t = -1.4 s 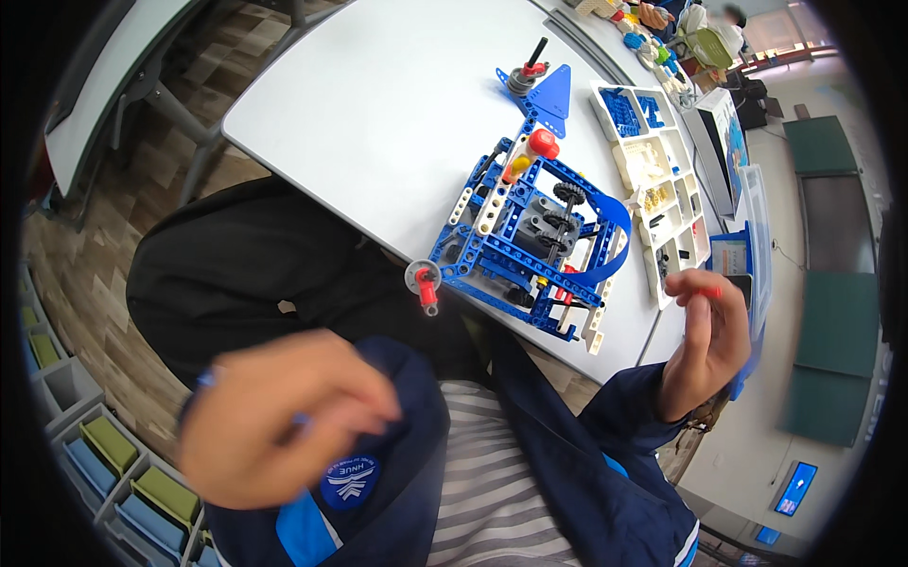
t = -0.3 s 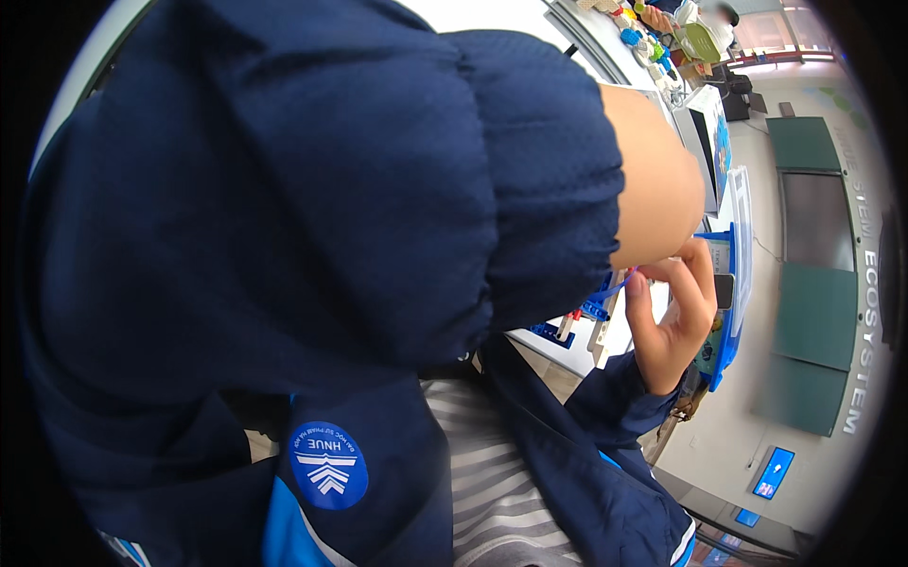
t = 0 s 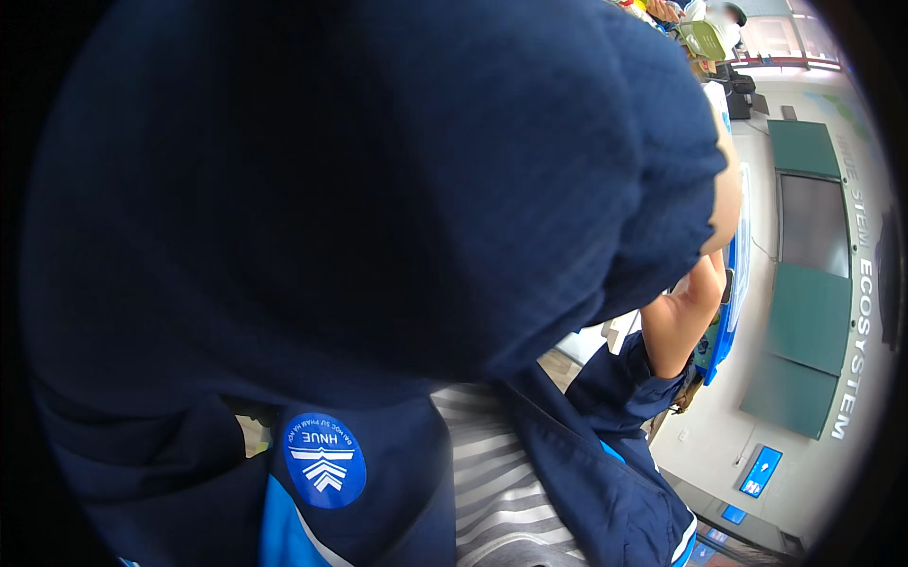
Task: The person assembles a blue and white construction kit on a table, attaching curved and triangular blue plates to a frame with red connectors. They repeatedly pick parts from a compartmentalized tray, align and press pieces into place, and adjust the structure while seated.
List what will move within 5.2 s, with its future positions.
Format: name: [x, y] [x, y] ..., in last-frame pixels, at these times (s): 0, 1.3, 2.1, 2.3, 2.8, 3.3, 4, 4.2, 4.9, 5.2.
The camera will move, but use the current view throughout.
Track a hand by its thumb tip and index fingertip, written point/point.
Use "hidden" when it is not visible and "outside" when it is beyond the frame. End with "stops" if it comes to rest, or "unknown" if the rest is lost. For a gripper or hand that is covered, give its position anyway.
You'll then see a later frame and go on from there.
blue and white construction model: [538, 231] [538, 231] [538, 231] [538, 231] [538, 231] [538, 231] [538, 231] [556, 272] [558, 282] [567, 283]
left hand: [633, 223]/[654, 207] [546, 19]/[574, 26] [371, 74]/[391, 45] [358, 63]/[367, 22] [656, 271]/[656, 270] [612, 195]/[635, 187] [637, 227]/[683, 208] [657, 252]/[716, 232] [630, 247]/[677, 233] [619, 255]/[676, 236]
right hand: [637, 249]/[653, 222] [659, 244]/[682, 214] [648, 278]/[671, 264] [645, 277]/[668, 263] [651, 279]/[667, 266] [638, 277]/[653, 267] [631, 234]/[656, 217] [630, 224]/[656, 202] [629, 212]/[659, 194] [632, 213]/[662, 189]

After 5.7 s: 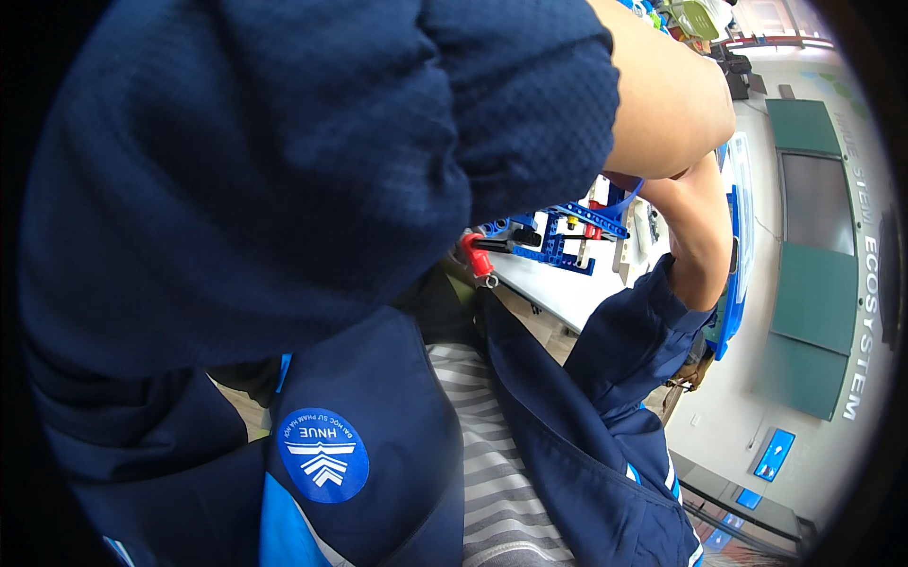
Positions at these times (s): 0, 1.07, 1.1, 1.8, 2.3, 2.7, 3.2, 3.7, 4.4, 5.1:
blue and white construction model: [559, 230] [549, 220] [549, 220] [527, 221] [522, 216] [496, 212] [489, 204] [469, 183] [469, 174] [485, 173]
curved flexible blue plate: [620, 203] [624, 209] [623, 209] [613, 195] [584, 193] [580, 181] [577, 177] [541, 184] [571, 180] [588, 189]
small red connector pin: hidden hidden hidden hidden hidden hidden hidden [557, 123] [575, 123] [576, 123]
left hand: [596, 173]/[669, 151] [590, 229]/[681, 149] [590, 230]/[681, 146] [582, 122]/[622, 109] [551, 131]/[589, 124] [559, 148]/[599, 129] [554, 126]/[600, 115] [527, 275]/[616, 169] [526, 239]/[592, 168] [552, 230]/[616, 172]
right hand: [609, 160]/[632, 150] [609, 162]/[619, 152] [609, 161]/[618, 150] [630, 175]/[624, 133] [593, 139]/[583, 112] [584, 151]/[560, 130] [589, 150]/[557, 136] [609, 153]/[568, 133] [629, 161]/[575, 132] [602, 166]/[576, 134]

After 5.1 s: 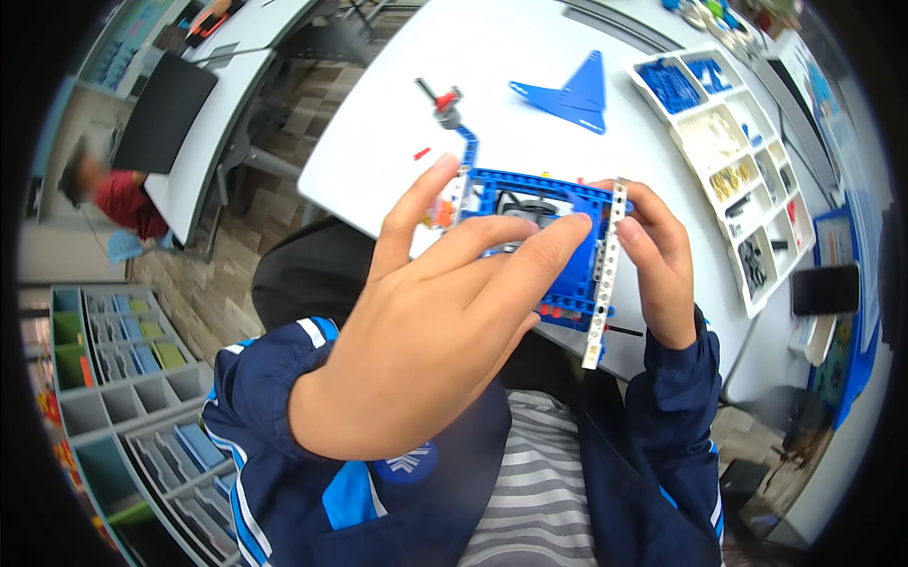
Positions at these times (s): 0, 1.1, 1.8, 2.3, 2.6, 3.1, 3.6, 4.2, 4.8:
blue and white construction model: [536, 241] [569, 286] [538, 284] [566, 278] [581, 257] [581, 247] [583, 255] [579, 272] [577, 272]
curved flexible blue plate: [576, 255] [612, 246] [594, 247] [593, 248] [577, 246] [569, 238] [572, 243] [576, 257] [573, 264]
left hand: [508, 304]/[560, 240] [369, 274]/[369, 235] [536, 190]/[548, 177] [537, 207]/[547, 201] [517, 219]/[536, 209] [554, 220]/[551, 162] [533, 219]/[578, 173] [536, 208]/[577, 179] [543, 212]/[563, 189]
right hand: [614, 221]/[590, 191] [629, 246]/[618, 161] [592, 229]/[581, 145] [597, 246]/[575, 142] [590, 248]/[563, 151] [591, 247]/[571, 160] [605, 244]/[567, 134] [605, 234]/[566, 138] [612, 232]/[571, 139]

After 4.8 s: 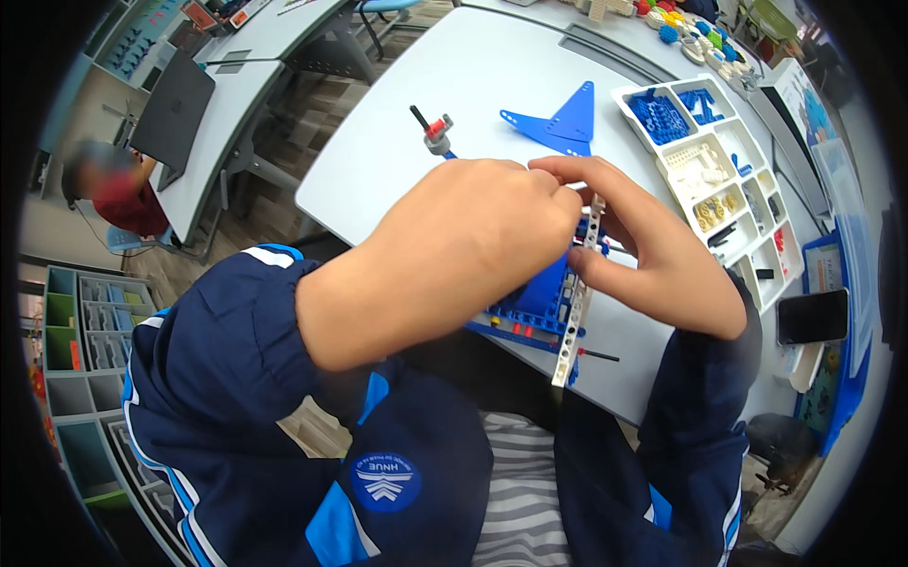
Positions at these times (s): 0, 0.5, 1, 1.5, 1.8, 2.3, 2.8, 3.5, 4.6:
blue and white construction model: [542, 295] [462, 325] [486, 267] [434, 185] [432, 175] [428, 139] [436, 139] [428, 148] [426, 163]
curved flexible blue plate: [542, 288] [565, 256] [543, 219] [431, 112] [429, 100] [420, 69] [424, 68] [419, 76] [416, 88]
left hand: [515, 237]/[535, 216] [319, 276]/[314, 213] [391, 236]/[407, 218] [341, 102]/[363, 83] [340, 145]/[353, 117] [381, 178]/[362, 156] [422, 200]/[399, 147] [417, 197]/[379, 161] [423, 228]/[347, 188]
right hand: [583, 258]/[545, 168] [619, 239]/[583, 174] [602, 256]/[590, 238] [489, 209]/[489, 183] [490, 201]/[493, 163] [495, 198]/[504, 154] [505, 187]/[520, 151] [480, 216]/[500, 152] [492, 202]/[519, 155]

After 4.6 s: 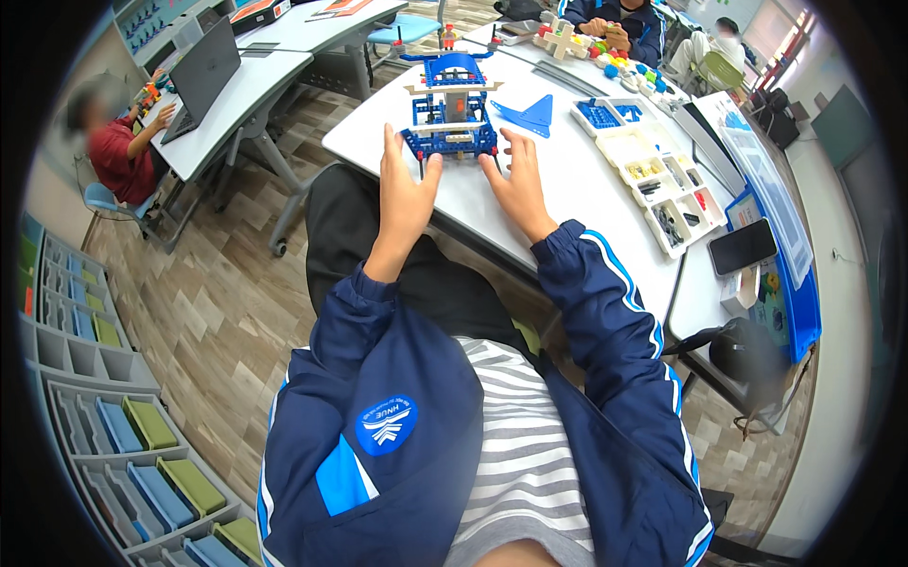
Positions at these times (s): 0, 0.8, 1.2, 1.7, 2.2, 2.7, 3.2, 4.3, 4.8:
blue and white construction model: [451, 108] [452, 106] [450, 110] [455, 114] [452, 115] [458, 119] [458, 123] [453, 102] [443, 85]
left hand: [436, 158]/[383, 124] [457, 176]/[429, 117] [419, 156]/[385, 116] [431, 159]/[416, 121] [418, 161]/[392, 136] [428, 159]/[401, 126] [428, 177]/[416, 150] [423, 143]/[413, 134] [411, 119]/[406, 117]
right hand: [481, 159]/[503, 128] [484, 156]/[503, 130] [471, 166]/[487, 135] [487, 155]/[501, 140] [477, 167]/[489, 131] [478, 170]/[496, 138] [499, 165]/[498, 142] [491, 142]/[492, 129] [533, 141]/[539, 121]

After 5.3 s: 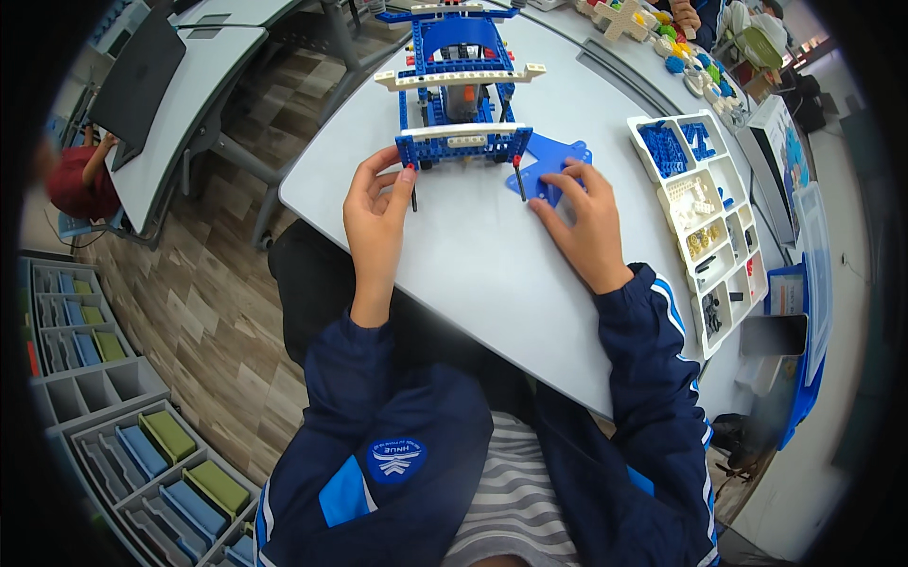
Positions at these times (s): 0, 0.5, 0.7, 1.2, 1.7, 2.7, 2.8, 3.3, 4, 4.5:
blue and white construction model: [458, 92] [455, 128] [450, 138] [428, 182] [414, 179] [428, 145] [425, 145] [406, 182] [401, 202] [377, 209]
curved flexible blue plate: [458, 35] [454, 76] [445, 94] [416, 172] [388, 161] [398, 104] [396, 104] [365, 171] [376, 173] [333, 193]
blue triangular plate: [553, 170] [571, 182] [570, 203] [567, 201] [542, 196] [502, 238] [500, 239] [441, 286] [475, 232] [443, 240]
blue triangular plate: [546, 150] [555, 149] [564, 158] stops
left hand: [410, 170]/[399, 150] [399, 209]/[381, 183] [394, 225]/[374, 197] [375, 267]/[359, 241] [365, 269]/[352, 240] [487, 263]/[454, 220] [485, 259]/[452, 221] [438, 290]/[394, 274] [437, 289]/[379, 263] [405, 310]/[379, 295]
right hand: [539, 203]/[548, 178] [565, 197]/[595, 147] [572, 207]/[601, 153] [592, 188]/[595, 142] [555, 192]/[531, 174] [481, 301]/[506, 208] [479, 301]/[503, 209] [473, 284]/[469, 269] [478, 242]/[462, 242] [445, 253]/[442, 258]

